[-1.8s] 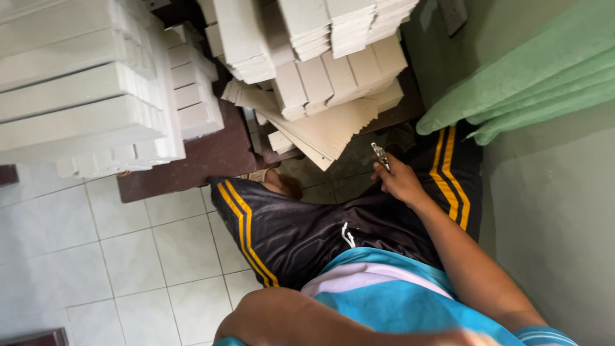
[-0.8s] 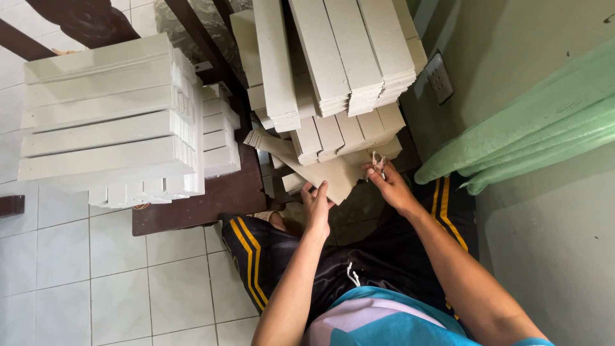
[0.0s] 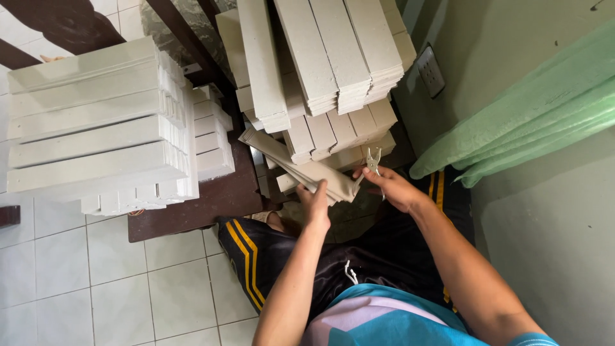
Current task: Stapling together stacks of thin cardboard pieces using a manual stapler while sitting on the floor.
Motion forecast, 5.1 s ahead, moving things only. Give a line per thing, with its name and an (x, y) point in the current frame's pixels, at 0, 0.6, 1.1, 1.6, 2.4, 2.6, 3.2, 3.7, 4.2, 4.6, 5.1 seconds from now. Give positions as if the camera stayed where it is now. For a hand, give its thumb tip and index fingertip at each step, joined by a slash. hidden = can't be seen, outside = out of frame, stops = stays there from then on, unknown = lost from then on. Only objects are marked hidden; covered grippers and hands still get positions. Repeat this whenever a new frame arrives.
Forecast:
metal plier-style hand punch: (374, 164) (318, 193) (323, 200) (315, 185) (263, 179) (295, 180) (355, 196) (364, 200) (368, 202) (366, 204) (384, 202)
bundle of cardboard strips: (300, 167) (284, 171) (285, 174) (280, 192) (204, 197) (221, 192) (227, 192) (225, 199) (226, 193) (220, 197) (99, 178)
left hand: (326, 178)/(304, 181) (304, 185)/(297, 189) (302, 197)/(282, 184) (292, 206)/(273, 198) (224, 196)/(207, 190) (234, 193)/(217, 189) (226, 205)/(217, 194) (234, 204)/(216, 192) (226, 203)/(215, 195) (236, 199)/(224, 193) (165, 208)/(138, 198)
right hand: (360, 166)/(356, 169) (308, 204)/(305, 207) (312, 207)/(310, 207) (306, 192)/(307, 199) (256, 187)/(245, 174) (289, 189)/(280, 180) (347, 205)/(341, 193) (355, 208)/(351, 198) (360, 211)/(356, 200) (359, 213)/(355, 202) (377, 209)/(373, 199)

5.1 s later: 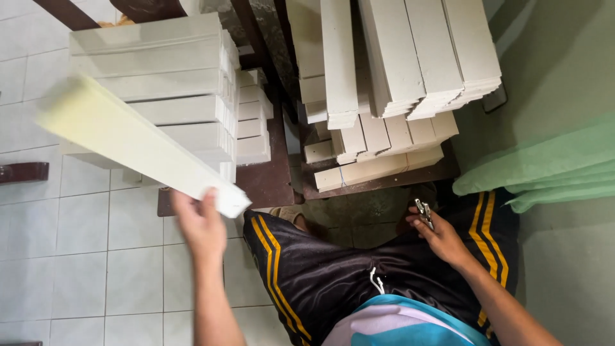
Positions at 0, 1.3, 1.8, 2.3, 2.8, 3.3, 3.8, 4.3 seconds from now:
bundle of cardboard strips: (154, 154) (171, 82) stops
bundle of cardboard strips: (338, 51) (338, 51) (337, 32) (336, 24) (331, 23) (299, 35) (301, 182) (330, 179)
left hand: (211, 192)/(186, 178) (329, 85)/(292, 34) (349, 74)/(327, 1) (346, 61)/(327, 5) (339, 59)/(323, 5) (317, 77)/(294, 12) (310, 211)/(296, 190) (344, 192)/(326, 189)

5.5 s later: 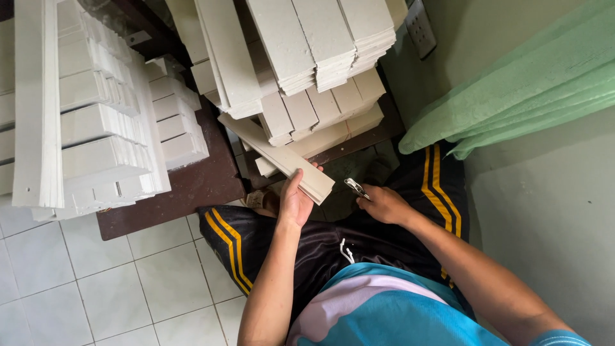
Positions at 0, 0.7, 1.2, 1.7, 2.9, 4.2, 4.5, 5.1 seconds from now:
metal plier-style hand punch: (357, 188) (342, 187) (334, 186) (337, 179) (334, 185) (332, 190) (334, 186) (342, 187)
left hand: (303, 170)/(306, 160) (307, 165)/(299, 164) (309, 164)/(299, 161) (311, 166)/(300, 164) (306, 166)/(296, 161) (308, 164)/(299, 163) (305, 166)/(295, 163) (290, 166)/(293, 160)
right hand: (358, 201)/(360, 202) (343, 196)/(352, 201) (334, 200)/(339, 199) (343, 192)/(351, 189) (337, 200)/(335, 198) (331, 206)/(333, 203) (337, 200)/(338, 195) (342, 195)/(351, 198)

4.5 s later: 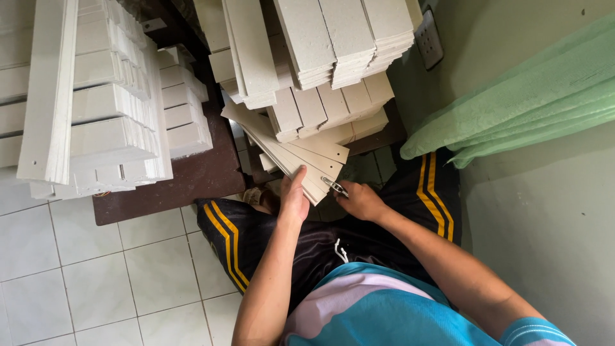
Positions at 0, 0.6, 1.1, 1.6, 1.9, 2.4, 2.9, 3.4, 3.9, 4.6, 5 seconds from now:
left hand: (309, 164)/(299, 160) (295, 162)/(297, 157) (302, 166)/(298, 164) (304, 166)/(298, 162) (306, 168)/(299, 164) (306, 167)/(297, 164) (313, 163)/(302, 163) (305, 165)/(297, 161) (307, 161)/(299, 159) (299, 167)/(295, 162) (303, 165)/(296, 161)
right hand: (337, 200)/(338, 195) (343, 195)/(350, 199) (339, 200)/(345, 209) (328, 208)/(331, 205) (334, 205)/(333, 201) (340, 194)/(345, 188) (332, 203)/(337, 211) (332, 204)/(331, 201) (340, 196)/(340, 195) (342, 201)/(349, 204) (344, 202)/(349, 205)

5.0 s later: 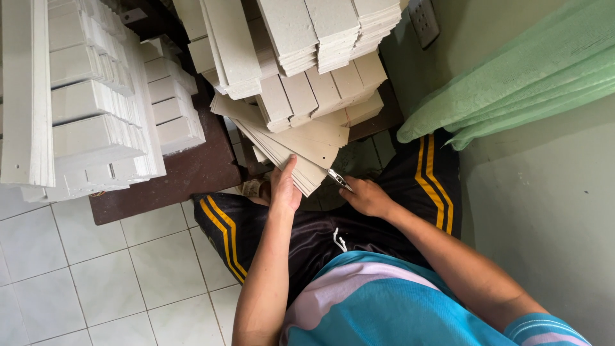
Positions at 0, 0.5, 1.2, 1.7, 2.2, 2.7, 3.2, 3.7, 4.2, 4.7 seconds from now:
metal plier-style hand punch: (339, 180) (345, 178) (329, 179) (331, 171) (335, 182) (324, 180) (329, 174) (342, 178) (333, 182) (334, 186)
left hand: (297, 155)/(291, 152) (298, 155)/(290, 153) (300, 155)/(291, 154) (300, 158)/(290, 155) (300, 157)/(290, 157) (300, 155)/(290, 155) (303, 152)/(294, 150) (286, 148)/(289, 148) (290, 158)/(287, 154) (296, 155)/(290, 151)
right hand: (341, 190)/(346, 194) (346, 188)/(352, 192) (325, 196)/(330, 192) (337, 185)/(342, 176) (337, 191)/(347, 192) (324, 193)/(332, 195) (335, 187)/(338, 180) (342, 186)/(347, 189) (331, 195)/(336, 199) (334, 197)/(337, 201)

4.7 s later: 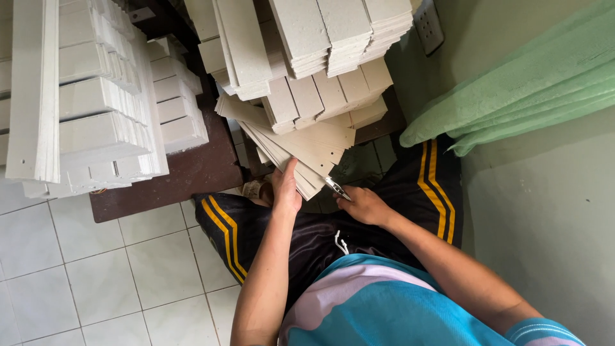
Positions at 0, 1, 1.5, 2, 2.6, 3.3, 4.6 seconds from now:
right hand: (336, 199)/(339, 204) (339, 186)/(343, 181) (341, 192)/(348, 192) (334, 196)/(341, 202) (331, 196)/(329, 192) (334, 194)/(338, 190) (337, 193)/(336, 186)

